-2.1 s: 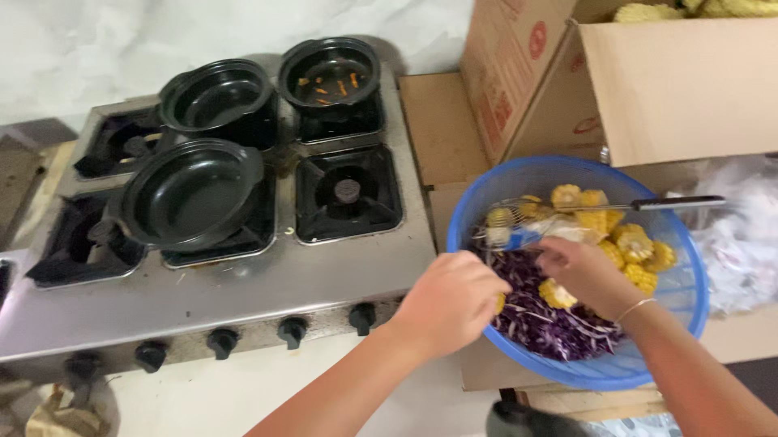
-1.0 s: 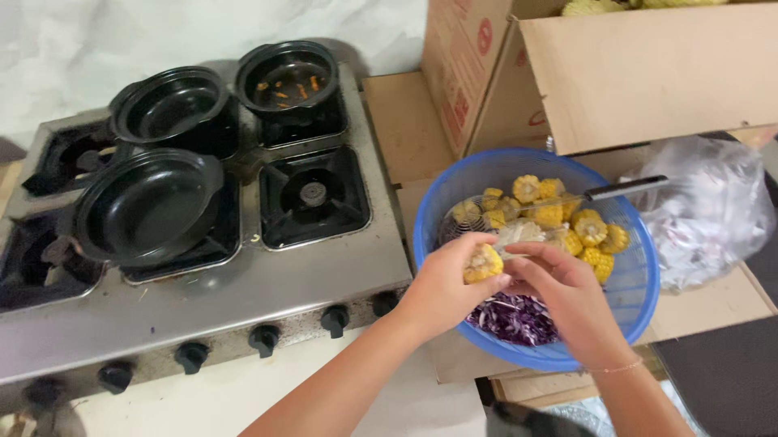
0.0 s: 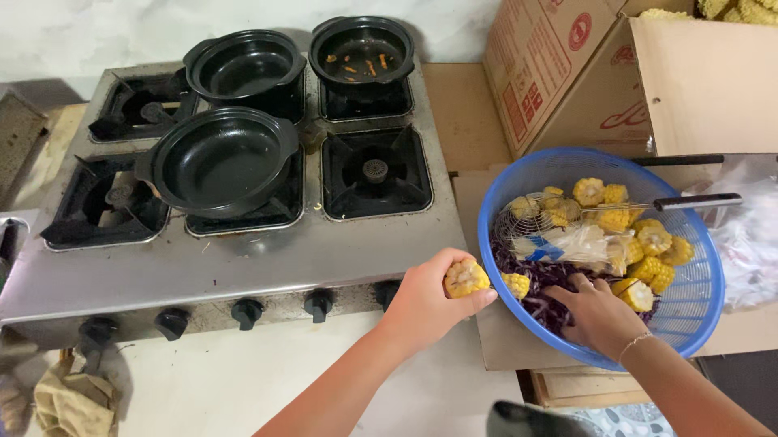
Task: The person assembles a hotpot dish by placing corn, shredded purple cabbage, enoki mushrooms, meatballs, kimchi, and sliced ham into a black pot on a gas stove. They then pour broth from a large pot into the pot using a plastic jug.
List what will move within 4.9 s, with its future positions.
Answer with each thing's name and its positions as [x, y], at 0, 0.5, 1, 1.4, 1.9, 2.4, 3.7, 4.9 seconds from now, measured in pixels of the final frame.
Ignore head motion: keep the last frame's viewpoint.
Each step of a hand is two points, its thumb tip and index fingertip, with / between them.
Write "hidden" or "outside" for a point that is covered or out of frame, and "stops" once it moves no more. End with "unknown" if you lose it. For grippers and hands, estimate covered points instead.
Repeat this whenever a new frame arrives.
piece of corn on the cob: [466, 278] [457, 274] [435, 268] [334, 239] [107, 184] [188, 142] [203, 151] [203, 151]
handful of shredded purple cabbage: [562, 311] [577, 310] [638, 296] [649, 237] [250, 104] [244, 145] [237, 160] [237, 160]
small pinch of shredded purple cabbage: hidden hidden hidden hidden hidden hidden [572, 303] [289, 112]
left hand: [492, 299]/[474, 273] [485, 291]/[466, 267] [458, 288]/[443, 259] [352, 252]/[342, 223] [123, 187]/[106, 162] [199, 160]/[181, 130] [410, 302]/[416, 293] [204, 229]/[214, 215]
right hand: [570, 330]/[545, 285] [579, 322]/[561, 303] [609, 301]/[612, 273] [610, 233]/[602, 217] [250, 98]/[244, 81] [247, 117]/[248, 110] [561, 317]/[563, 296] [295, 131]/[296, 116]

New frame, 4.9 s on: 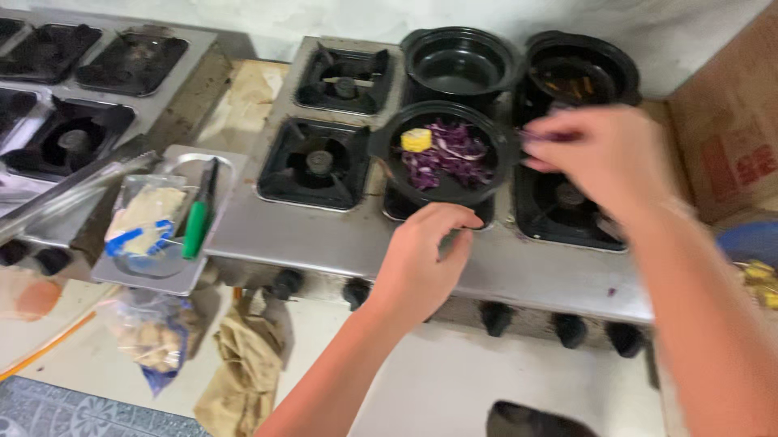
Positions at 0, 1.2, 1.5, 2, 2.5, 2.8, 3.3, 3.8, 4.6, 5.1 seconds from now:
clear and blue enoki mushroom bag: hidden [776, 348] [744, 336] outside outside outside outside outside outside outside
left hand: [465, 238]/[473, 226] outside outside outside outside outside outside outside outside outside
right hand: [546, 156]/[545, 141] [772, 367]/outside [757, 359]/[776, 332] outside outside outside outside outside outside outside

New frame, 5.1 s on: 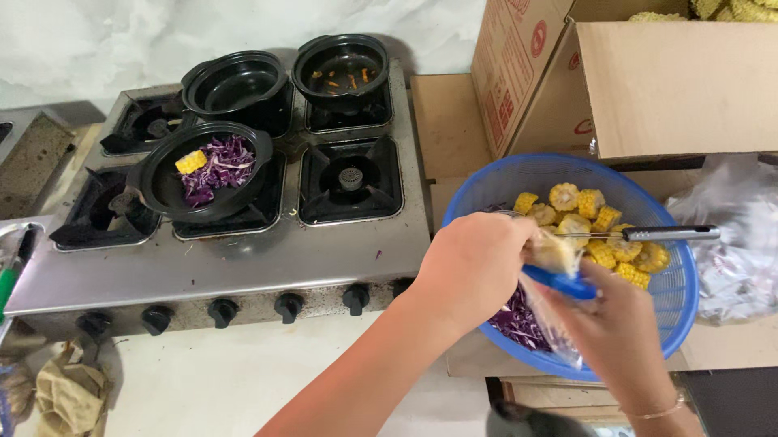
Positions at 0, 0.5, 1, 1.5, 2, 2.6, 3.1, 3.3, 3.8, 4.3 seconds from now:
clear and blue enoki mushroom bag: [557, 297] [556, 313] [565, 321] [578, 322] [546, 299] stops
bunch of enoki mushrooms: [534, 255] [545, 271] [536, 247] [524, 217] [400, 177] [82, 167] [66, 161] [67, 151] [106, 135] [125, 128]
left hand: [521, 250]/[526, 246] [529, 260]/[528, 256] [530, 216]/[534, 212] [496, 170]/[495, 163] [459, 118]/[465, 98] [184, 126]/[202, 141] [145, 131]/[161, 139] [160, 118]/[181, 126] [180, 109]/[187, 119] [197, 102]/[209, 112]
right hand: [546, 288]/[554, 267] [548, 298]/[546, 296] [554, 311]/[573, 311] [570, 314]/[593, 316] [461, 171]/[451, 174] [195, 136]/[197, 146] [189, 137]/[186, 145] [177, 128]/[182, 132] [205, 121]/[208, 129] [205, 110]/[207, 120]

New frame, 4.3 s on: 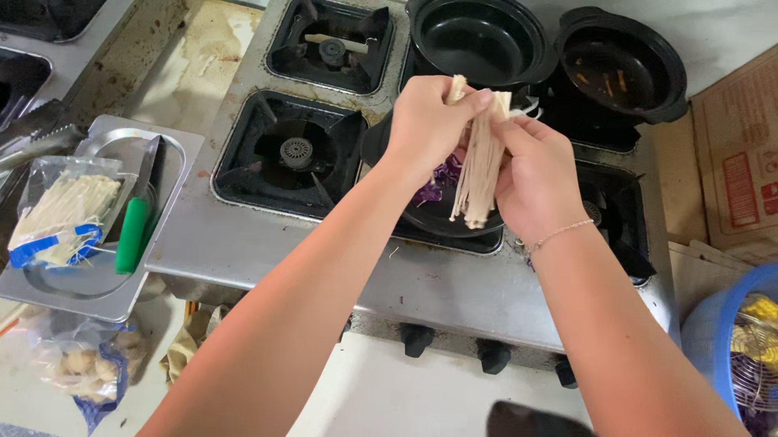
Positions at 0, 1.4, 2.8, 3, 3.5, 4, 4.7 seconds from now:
bunch of enoki mushrooms: [468, 143] [455, 135] [434, 144] [439, 153] [442, 162] stops
thin bunch of enoki mushrooms: [484, 168] [487, 150] [680, 340] [575, 286] [685, 336] [759, 420] hidden
left hand: [487, 93]/[483, 107] [482, 93]/[484, 109] [475, 112]/[462, 104] [455, 125]/[461, 119] [707, 273]/[711, 257] outside/[776, 412] outside/[769, 433]
right hand: [500, 113]/[483, 120] [508, 113]/[486, 107] [752, 302]/[735, 304] [623, 254]/[603, 247] [756, 315]/[718, 301] [766, 436]/outside [769, 428]/[772, 432]

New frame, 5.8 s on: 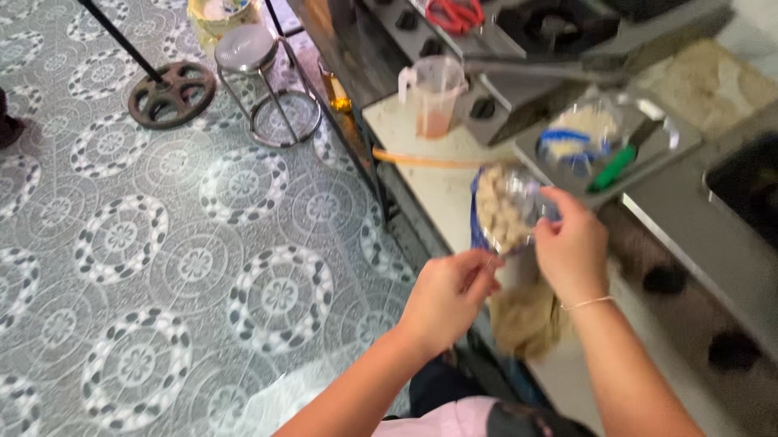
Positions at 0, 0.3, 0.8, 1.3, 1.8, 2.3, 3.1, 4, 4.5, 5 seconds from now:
plastic bag of meatballs: [508, 209] [497, 205] [494, 235] [473, 255] [597, 431] outside outside outside outside outside
left hand: [490, 271]/[497, 270] [477, 213]/[485, 217] [481, 171]/[490, 171] [544, 195]/[540, 213] outside outside outside outside outside outside
right hand: [540, 225]/[543, 197] [512, 215]/[520, 190] [527, 238]/[534, 229] [511, 231]/[516, 224] outside outside outside outside outside outside

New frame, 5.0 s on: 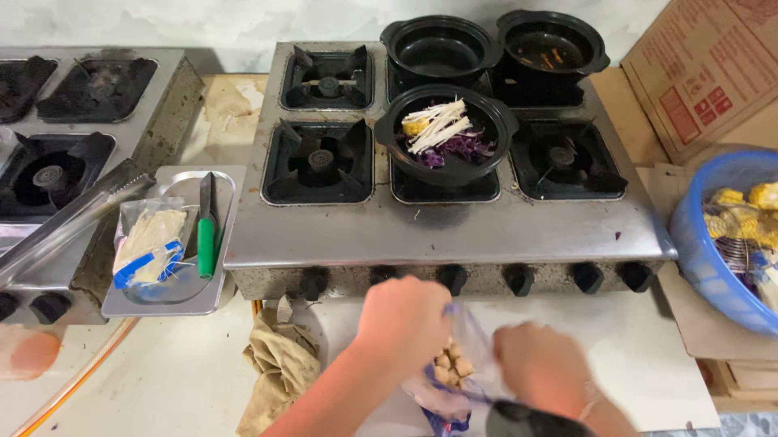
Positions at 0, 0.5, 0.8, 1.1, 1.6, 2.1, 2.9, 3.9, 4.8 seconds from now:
plastic bag of meatballs: [450, 368] [450, 349] [461, 356] [464, 358] [463, 355] [463, 357] [452, 349] [442, 306] [447, 326]
handful of meatballs: hidden hidden hidden hidden hidden hidden hidden [474, 154] [446, 152]
left hand: [444, 315]/[436, 317] [443, 275]/[431, 293] [445, 290]/[435, 310] [436, 307]/[427, 326] [435, 299]/[425, 318] [436, 290]/[424, 313] [436, 272]/[424, 294] [416, 255]/[415, 277] [436, 268]/[426, 288]
right hand: [505, 356]/[503, 352] [446, 317]/[445, 314] [432, 363]/[422, 335] [433, 346]/[421, 327] [423, 346]/[415, 324] [427, 351]/[416, 333] [426, 366]/[411, 358] [473, 130]/[476, 148] [419, 350]/[431, 356]

